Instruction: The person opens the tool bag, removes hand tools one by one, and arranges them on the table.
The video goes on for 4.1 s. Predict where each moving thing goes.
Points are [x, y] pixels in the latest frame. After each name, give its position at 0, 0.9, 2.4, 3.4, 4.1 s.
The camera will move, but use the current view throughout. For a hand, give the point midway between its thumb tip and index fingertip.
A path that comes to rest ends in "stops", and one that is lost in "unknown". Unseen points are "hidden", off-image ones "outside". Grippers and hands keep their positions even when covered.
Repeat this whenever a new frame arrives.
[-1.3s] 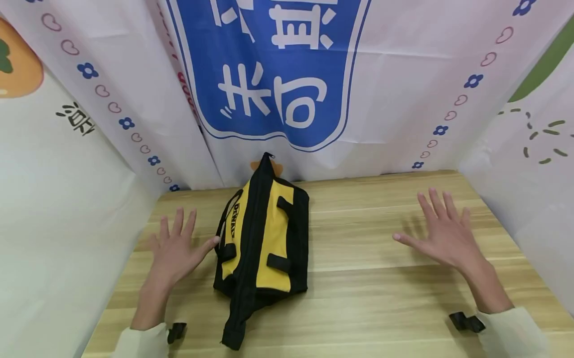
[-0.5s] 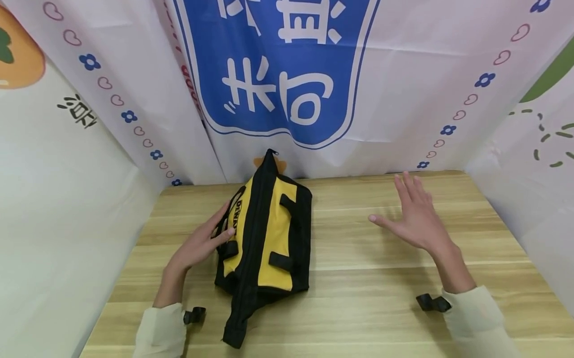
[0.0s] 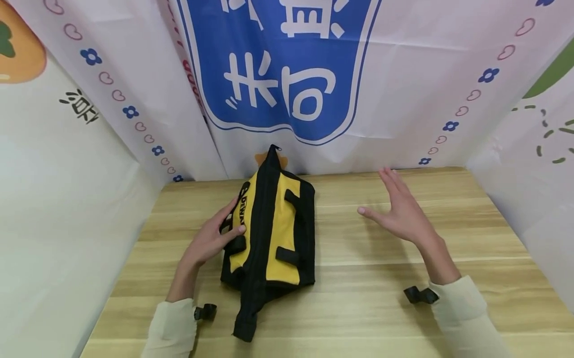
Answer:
yellow and black tool bag: [267, 233] [313, 231] [319, 232] stops
left hand: [234, 211] [280, 210] [293, 162] [301, 144] [304, 144]
right hand: [361, 189] [353, 190] [329, 160] [316, 146] [313, 144]

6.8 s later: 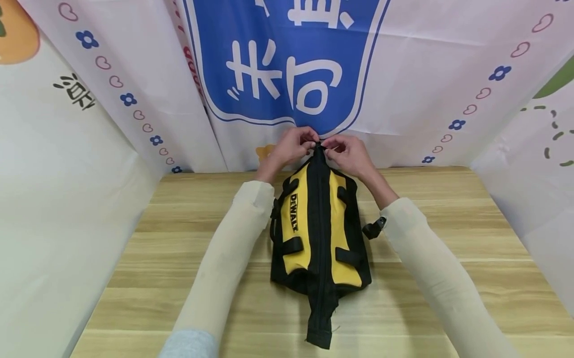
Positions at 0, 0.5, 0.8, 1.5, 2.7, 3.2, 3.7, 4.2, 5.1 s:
left hand: [307, 144] [307, 147] [306, 146] [305, 142] [303, 141] [302, 142] [301, 141] [302, 143] [308, 180]
right hand: [317, 149] [315, 150] [315, 150] [317, 162] [323, 216] [327, 249] [329, 265] [325, 254] [319, 206]

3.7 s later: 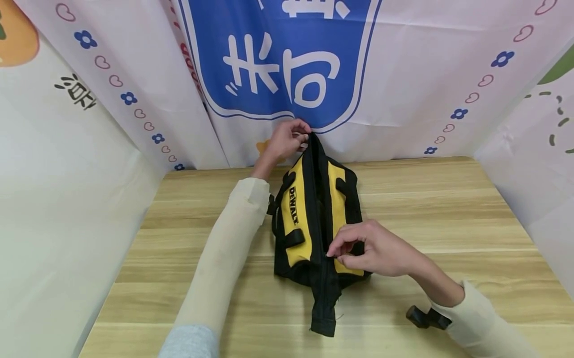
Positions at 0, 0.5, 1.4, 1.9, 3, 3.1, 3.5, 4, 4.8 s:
left hand: [301, 136] [301, 137] [307, 174] [311, 189] [266, 198] [265, 199] [270, 195] [263, 196] [256, 197]
right hand: [328, 258] [325, 247] [319, 200] [317, 199] [357, 197] [359, 198] [355, 196] [359, 196] [366, 195]

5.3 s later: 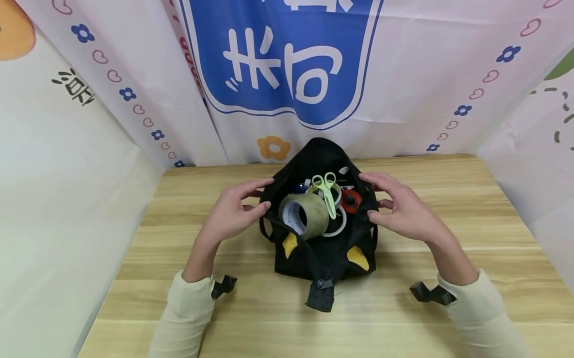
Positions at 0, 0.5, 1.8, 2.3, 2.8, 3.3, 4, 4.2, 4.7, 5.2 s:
clear packing tape roll: [303, 216] [303, 216] [303, 216] [303, 216] [303, 216] [304, 215] [314, 192] [324, 183] [359, 167] [384, 162]
right hand: [356, 194] [352, 188] [296, 185] [290, 197] [288, 204] [295, 200] [318, 169] [329, 160] [368, 144] [393, 143]

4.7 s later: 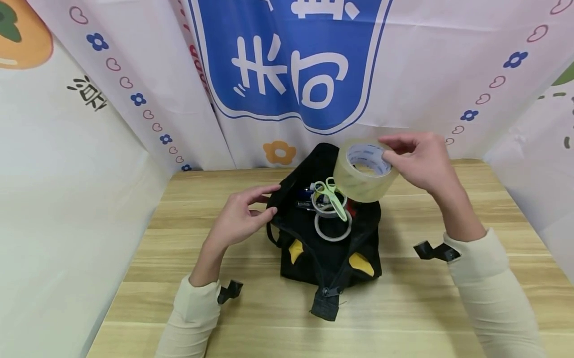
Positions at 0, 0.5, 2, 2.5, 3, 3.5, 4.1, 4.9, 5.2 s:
clear packing tape roll: [365, 171] [390, 166] [403, 181] stops
light green scissors: [333, 197] [333, 197] [333, 197] [333, 197] [333, 197] [333, 197] [333, 197] [321, 195] [320, 197]
right hand: [374, 149] [399, 148] [411, 168] [408, 165] [387, 147] [353, 149] [315, 171] [310, 189] [309, 195]

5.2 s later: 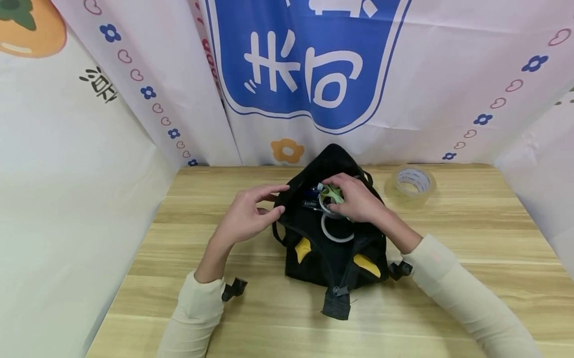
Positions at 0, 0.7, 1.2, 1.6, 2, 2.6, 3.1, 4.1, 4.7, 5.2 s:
light green scissors: [336, 197] [330, 198] [328, 198] [327, 195] [327, 191] [371, 172] [422, 172] [484, 192] [492, 209] [489, 214]
right hand: [317, 194] [317, 197] [317, 199] [315, 196] [315, 192] [360, 172] [410, 169] [473, 188] [480, 202] [480, 204]

